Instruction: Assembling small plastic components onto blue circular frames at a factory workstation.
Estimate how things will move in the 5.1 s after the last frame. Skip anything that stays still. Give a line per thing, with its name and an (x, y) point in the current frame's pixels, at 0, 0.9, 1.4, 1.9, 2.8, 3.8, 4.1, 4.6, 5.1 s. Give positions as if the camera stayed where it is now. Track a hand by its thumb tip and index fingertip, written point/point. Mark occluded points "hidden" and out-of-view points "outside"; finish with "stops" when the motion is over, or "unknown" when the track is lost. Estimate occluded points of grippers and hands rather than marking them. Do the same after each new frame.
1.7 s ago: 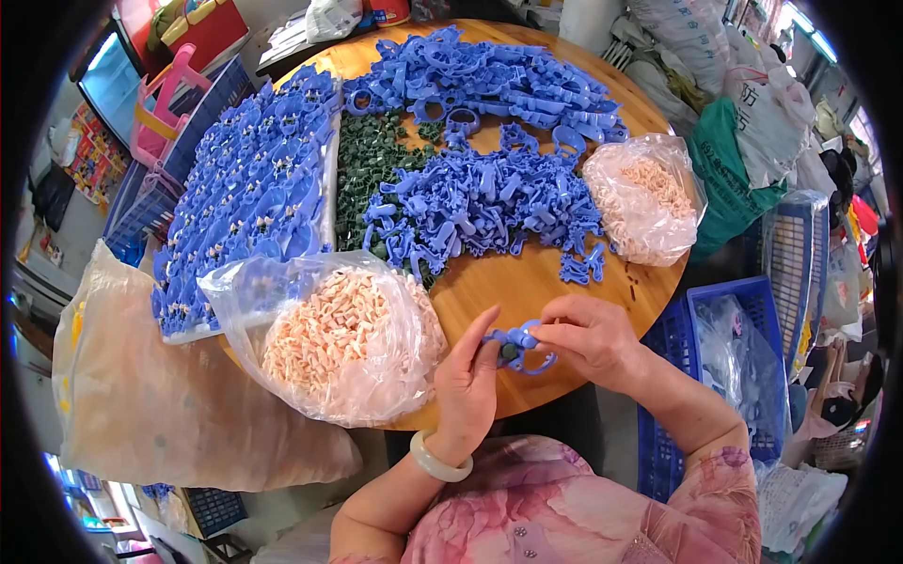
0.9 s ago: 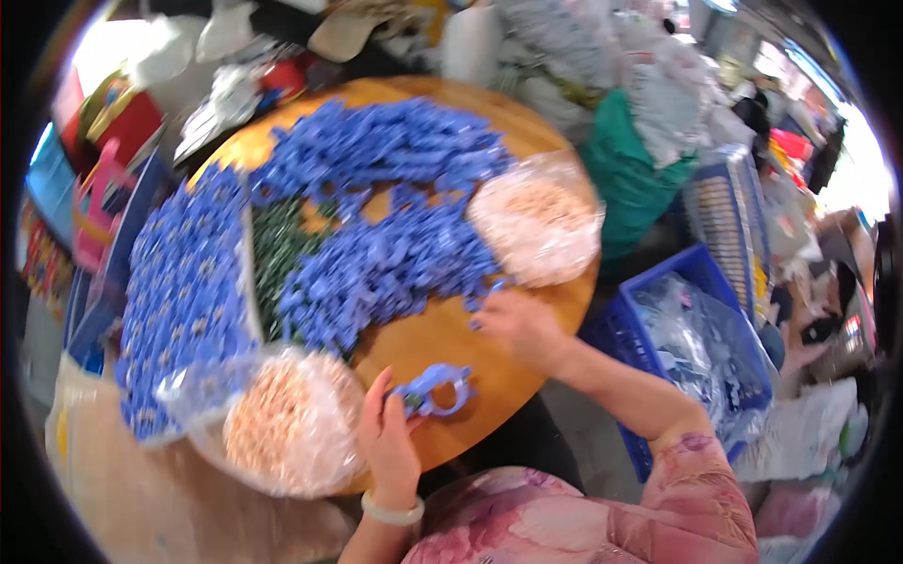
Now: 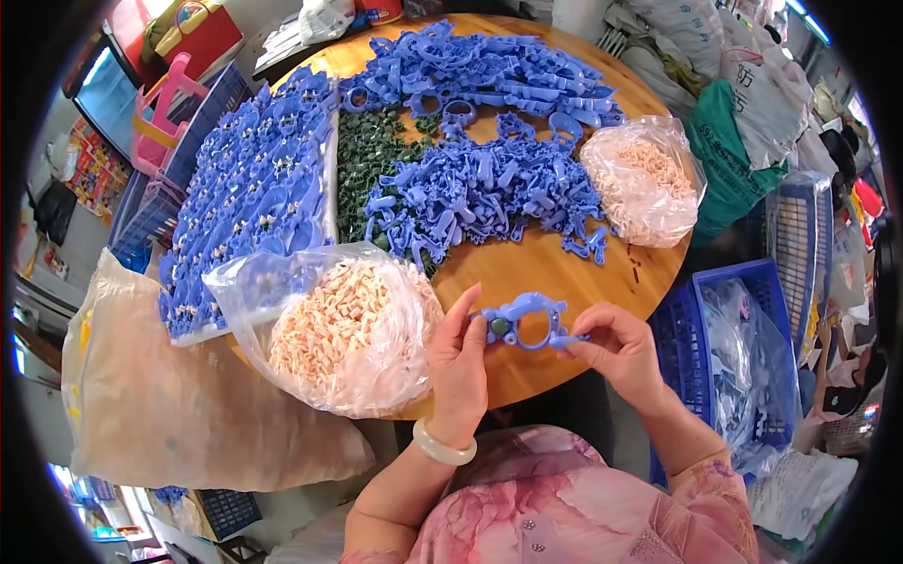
blue ring frame with green insert: (522, 321) (523, 317) (527, 314) (534, 313) (534, 312) (538, 305) (535, 303) (548, 313) (533, 269)
small blue plastic limb piece: (526, 303) (526, 299) (534, 298) (539, 298) (534, 299) (537, 292) (542, 286) hidden hidden
small blue plastic limb piece: (563, 340) (543, 336) (531, 337) (532, 339) (534, 337) (533, 330) (537, 318) hidden hidden
left hand: (476, 320)/(474, 289) (483, 315)/(480, 286) (489, 313)/(487, 285) (499, 310)/(494, 284) (508, 315)/(495, 281) (514, 308)/(502, 272) (506, 307)/(497, 266) (522, 326)/(528, 282) (505, 314)/(493, 252)
right hand: (574, 348)/(576, 334) (553, 346)/(557, 326) (544, 354)/(543, 329) (545, 356)/(548, 331) (549, 347)/(549, 331) (546, 340)/(549, 328) (573, 324)/(581, 304) (573, 323)/(569, 295) (600, 277)/(598, 256)

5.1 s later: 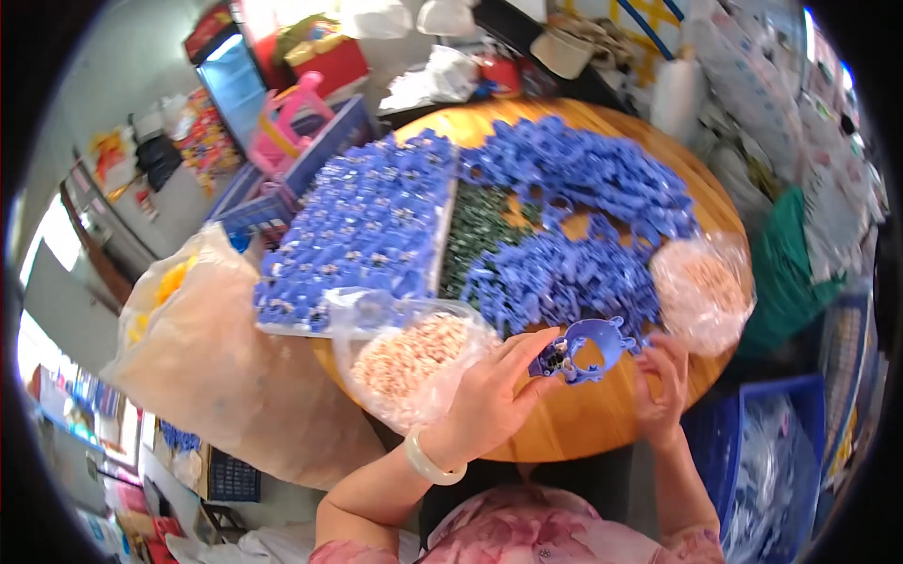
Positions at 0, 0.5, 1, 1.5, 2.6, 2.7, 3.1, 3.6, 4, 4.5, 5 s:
blue ring frame with green insert: (581, 351) (333, 172) (325, 173) hidden hidden hidden hidden hidden hidden hidden hidden
blue ring frame: (602, 230) (602, 230) (602, 230) (602, 230) (586, 232) (585, 232) (583, 215) (553, 414) (529, 426) (523, 418) (523, 431)
left hand: (554, 382)/(555, 333) (349, 182)/(336, 163) (342, 180)/(327, 168) (359, 185)/(351, 171) (586, 234)/(601, 236) (578, 224)/(587, 221) (567, 225)/(571, 215) (543, 408)/(549, 381) (511, 418)/(528, 402) (508, 410)/(527, 398) (502, 422)/(523, 406)
right hand: (640, 370)/(641, 351) (597, 384)/(594, 370) (600, 388)/(596, 382) (602, 398)/(596, 388) (586, 390)/(581, 379) (584, 390)/(581, 380) (588, 389)/(586, 381) (571, 393)/(561, 383) (493, 325)/(485, 319) (538, 339)/(534, 335) (544, 360)/(532, 353)

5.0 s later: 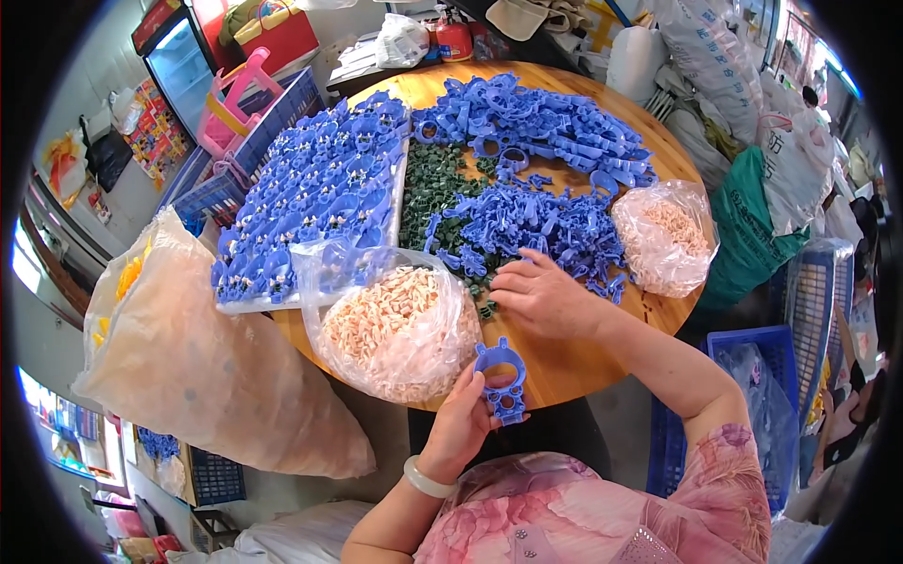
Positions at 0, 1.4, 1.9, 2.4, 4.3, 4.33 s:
blue ring frame: (501, 381) (499, 353) (495, 346) (536, 341) (546, 356) (546, 355)
left hand: (479, 373)/(497, 357) (472, 352)/(489, 333) (478, 334)/(501, 315) (503, 336)/(527, 316) (517, 341)/(541, 330) (518, 340)/(542, 330)
right hand: (513, 308)/(501, 302) (510, 313)/(517, 312) (531, 363)/(535, 357) (556, 362)/(560, 355) (423, 286)/(419, 285) (423, 287)/(419, 285)

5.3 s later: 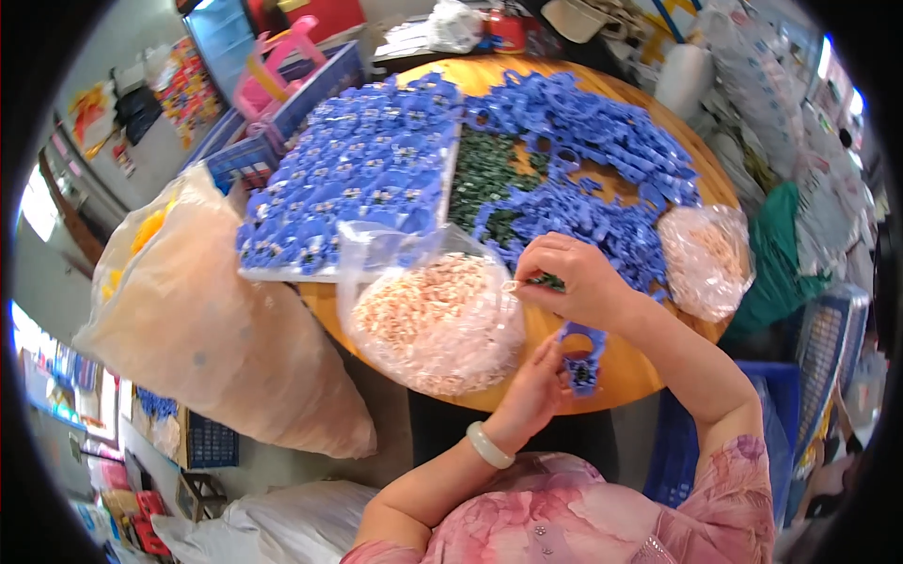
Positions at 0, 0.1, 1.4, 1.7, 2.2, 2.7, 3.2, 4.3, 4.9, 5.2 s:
blue ring frame: (580, 355) (569, 357) (558, 356) (572, 359) (572, 363) (570, 364) (572, 358) hidden (573, 355) (577, 359)
small dark green insert: (583, 374) (570, 381) (561, 378) hidden hidden hidden hidden hidden (577, 375) (579, 381)
small peach plastic piece: (512, 286) (576, 295) (609, 340) (578, 381) (578, 380) (574, 378) (570, 376) (571, 381) (566, 370) (568, 373)
left hand: (555, 343)/(578, 332) (544, 349)/(568, 336) (530, 348)/(553, 332) (544, 353)/(563, 332) (554, 362)/(567, 337) stops
right hand: (525, 290)/(529, 280) (585, 304)/(590, 298) (617, 357)/(616, 349) (594, 387)/(591, 379) (589, 382)/(585, 366) (579, 381)/(575, 362) (578, 383)/(583, 370) (581, 390)/(586, 386) (618, 357)/(619, 355) (720, 243)/(718, 240)

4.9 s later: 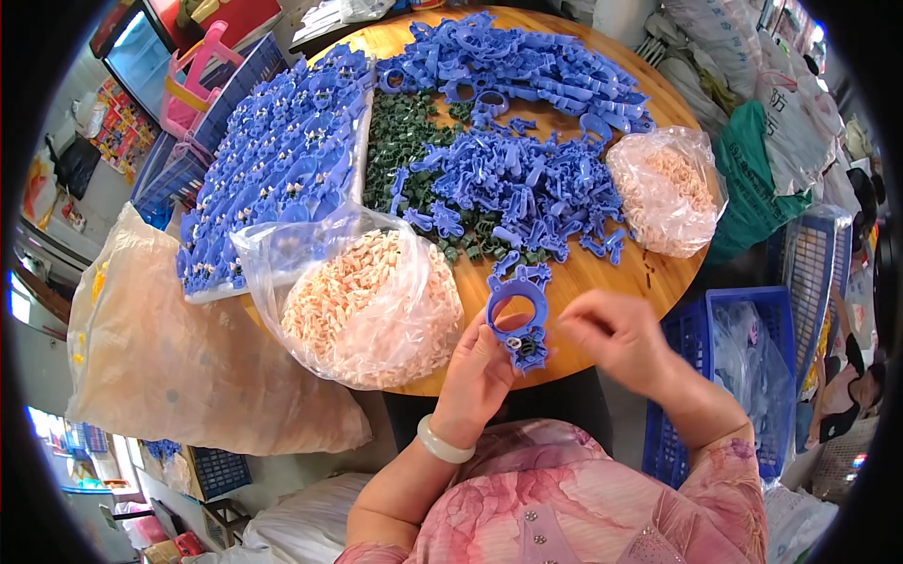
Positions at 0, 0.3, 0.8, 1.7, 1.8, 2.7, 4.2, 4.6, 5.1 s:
small dark green insert: (528, 347) (533, 351) (530, 347) (522, 344) (522, 346) (528, 345) (533, 339) (537, 342) (546, 345)
small peach plastic piece: (514, 343) (519, 344) (516, 340) (508, 339) (508, 341) (515, 339) (519, 335) (523, 337) (535, 345)
small peach plastic piece: hidden hidden hidden (574, 306) (573, 310) (578, 306) (557, 326) stops
right hand: (569, 322)/(572, 319) (681, 169)/(679, 166) (662, 177)/(662, 173) (588, 313)/(596, 309) (588, 315)/(596, 310) (587, 312)/(585, 308) (567, 335)/(560, 319) (569, 330)/(567, 317) (567, 338)/(569, 330)

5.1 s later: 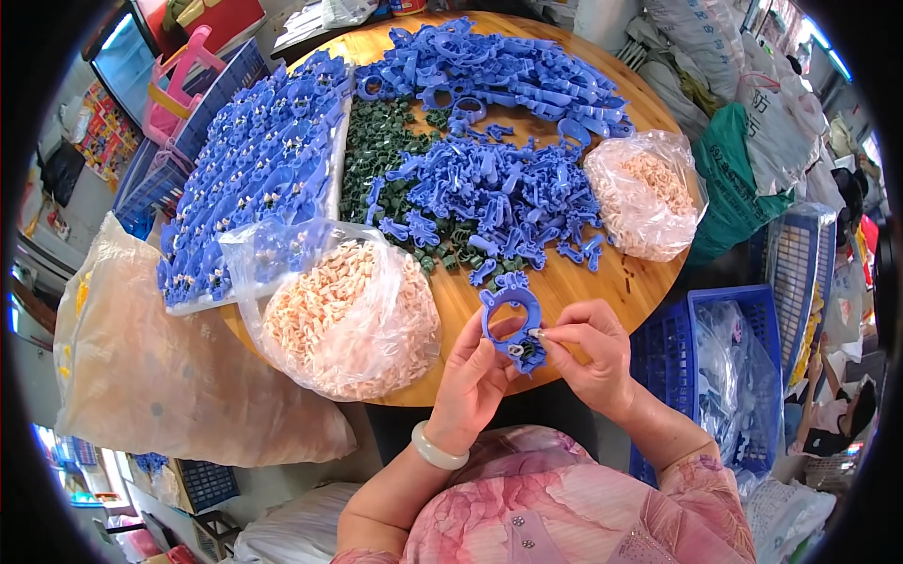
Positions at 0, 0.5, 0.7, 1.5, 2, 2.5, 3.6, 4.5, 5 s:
blue ring frame: (514, 329) (517, 333) (518, 333) (520, 341) (534, 336) (537, 327) (500, 336) (514, 342) (520, 346)
small dark green insert: (526, 351) (527, 356) (527, 358) (528, 367) (533, 363) hidden (481, 346) (498, 344) (505, 350)
small peach plastic piece: (536, 333) (536, 338) (536, 340) (536, 354) (547, 353) hidden hidden hidden hidden
small blue plastic limb piece: hidden hidden hidden hidden hidden (509, 283) (509, 283) (515, 328) (521, 336)
left hand: (483, 337)/(498, 299) (499, 359)/(500, 300) (503, 364)/(504, 304) (488, 345)/(513, 309) (532, 392)/(530, 348) (537, 382)/(556, 356) (468, 340)/(465, 307) (484, 337)/(480, 304) (491, 343)/(485, 307)
right hand: (547, 343)/(549, 336) (542, 347)/(552, 339) (543, 349)/(551, 342) (553, 326)/(553, 309) (545, 308)/(545, 301) (547, 319)/(545, 309) (536, 299)/(535, 293) (544, 344)/(529, 336) (543, 339)/(534, 333)

